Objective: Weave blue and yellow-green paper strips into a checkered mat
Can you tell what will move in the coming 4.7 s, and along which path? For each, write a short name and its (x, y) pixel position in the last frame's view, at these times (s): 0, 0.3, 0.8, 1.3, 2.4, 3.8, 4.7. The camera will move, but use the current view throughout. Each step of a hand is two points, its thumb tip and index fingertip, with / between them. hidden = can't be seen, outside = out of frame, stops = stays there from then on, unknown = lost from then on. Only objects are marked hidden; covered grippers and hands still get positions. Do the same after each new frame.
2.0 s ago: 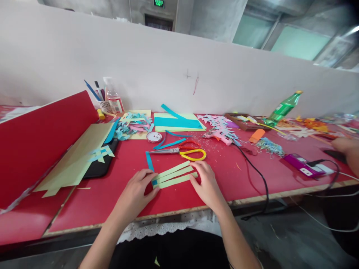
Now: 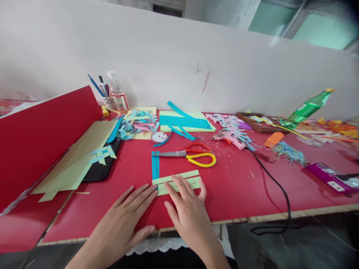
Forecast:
left hand: (151, 228)/(159, 194) (152, 229)/(157, 190) (152, 219)/(154, 185) (155, 220)/(158, 187) (157, 218)/(159, 185) (157, 219)/(161, 189) (156, 219)/(163, 192)
right hand: (168, 201)/(163, 184) (169, 201)/(164, 185) (164, 198)/(160, 178) (174, 160)/(169, 151) (158, 163)/(154, 165) (149, 169)/(150, 155) (155, 157)/(154, 152)

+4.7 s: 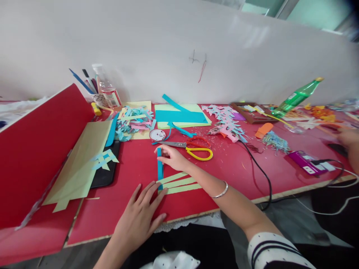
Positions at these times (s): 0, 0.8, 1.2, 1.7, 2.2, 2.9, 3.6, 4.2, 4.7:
left hand: (164, 214)/(167, 190) (160, 197)/(162, 177) (169, 197)/(170, 182) (170, 196)/(171, 174) (168, 193)/(170, 174) (169, 192)/(167, 172) (169, 192)/(168, 172) stops
right hand: (157, 159)/(155, 153) (161, 160)/(156, 149) (176, 191)/(168, 172) (180, 199)/(174, 179) (184, 216)/(178, 191) (185, 208)/(179, 185) (175, 207)/(172, 180) (176, 206)/(170, 182) (175, 198)/(172, 179)

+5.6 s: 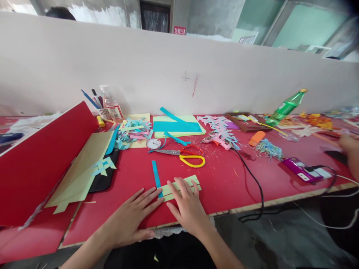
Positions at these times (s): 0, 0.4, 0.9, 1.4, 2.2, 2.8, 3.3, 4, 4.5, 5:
left hand: (153, 237)/(164, 201) (155, 236)/(164, 199) (153, 238)/(164, 201) (154, 238)/(166, 203) (152, 240)/(164, 201) (154, 235)/(165, 200) (152, 233)/(163, 200) (153, 206)/(159, 188) (159, 197)/(165, 201) (159, 204)/(167, 204)
right hand: (171, 202)/(168, 184) (174, 215)/(169, 197) (178, 205)/(176, 192) (185, 189)/(183, 182) (192, 182)/(187, 175) (174, 177)/(170, 170) (150, 189)/(143, 181) (157, 182)/(150, 171) (179, 176)/(176, 169) (184, 183)/(193, 170)

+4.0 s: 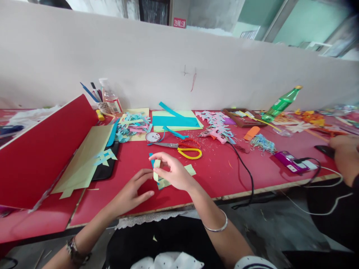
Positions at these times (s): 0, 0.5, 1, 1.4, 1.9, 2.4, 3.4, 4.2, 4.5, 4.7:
woven piece of yellow-green and blue paper strips: (164, 180) (168, 178) (169, 177) (170, 177) (170, 177) (169, 177) (173, 174) (161, 177) (165, 180) (167, 180)
left hand: (152, 191)/(158, 176) (157, 184)/(164, 187) (158, 191)/(165, 191) (158, 191)/(165, 191) (157, 191)/(165, 191) (158, 191)/(165, 190) (158, 188)/(161, 190) (160, 189)/(164, 194) (158, 188)/(166, 188) (159, 188)/(167, 188)
right hand: (156, 169)/(149, 159) (176, 165)/(174, 159) (181, 172)/(189, 161) (184, 172)/(184, 159) (190, 170)/(184, 161) (181, 169)/(172, 164) (152, 184)/(144, 175) (160, 170)/(153, 161) (156, 158)/(150, 148) (169, 127)/(161, 125)

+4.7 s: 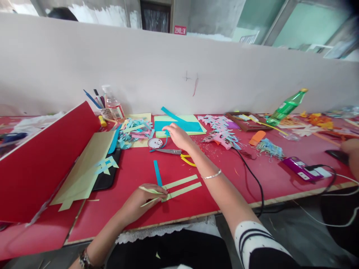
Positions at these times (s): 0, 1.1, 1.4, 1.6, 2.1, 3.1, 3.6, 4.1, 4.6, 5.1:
long blue paper strip: (173, 137) (184, 131) (186, 136) (174, 183) (178, 197) (176, 200) stops
left hand: (162, 199)/(170, 199) (161, 198)/(168, 198) (161, 198)/(169, 197) (162, 200)/(169, 198) (161, 198)/(168, 198) (162, 199)/(170, 197) (161, 196)/(163, 180) (157, 196)/(162, 186) (161, 196)/(162, 186) (157, 193)/(166, 179)
right hand: (172, 133)/(164, 131) (182, 123)/(183, 125) (186, 146)/(182, 148) (180, 190)/(174, 191) (181, 197)/(173, 198) (180, 205)/(171, 202) (179, 204)/(172, 203) (178, 203)/(168, 202) (178, 198)/(170, 197) (178, 199)/(169, 199)

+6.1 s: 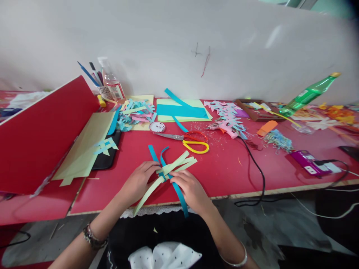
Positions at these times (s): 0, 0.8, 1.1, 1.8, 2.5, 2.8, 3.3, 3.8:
left hand: (158, 178)/(162, 171) (158, 177)/(161, 169) (160, 178)/(160, 170) (160, 178)/(160, 175) (166, 176)/(161, 174) stops
right hand: (178, 183)/(168, 182) (177, 183)/(168, 182) (177, 182)/(169, 183) (175, 183)/(167, 184) (177, 186)/(168, 186) (177, 187)/(168, 186) (183, 168)/(178, 159) (176, 166)/(178, 164)

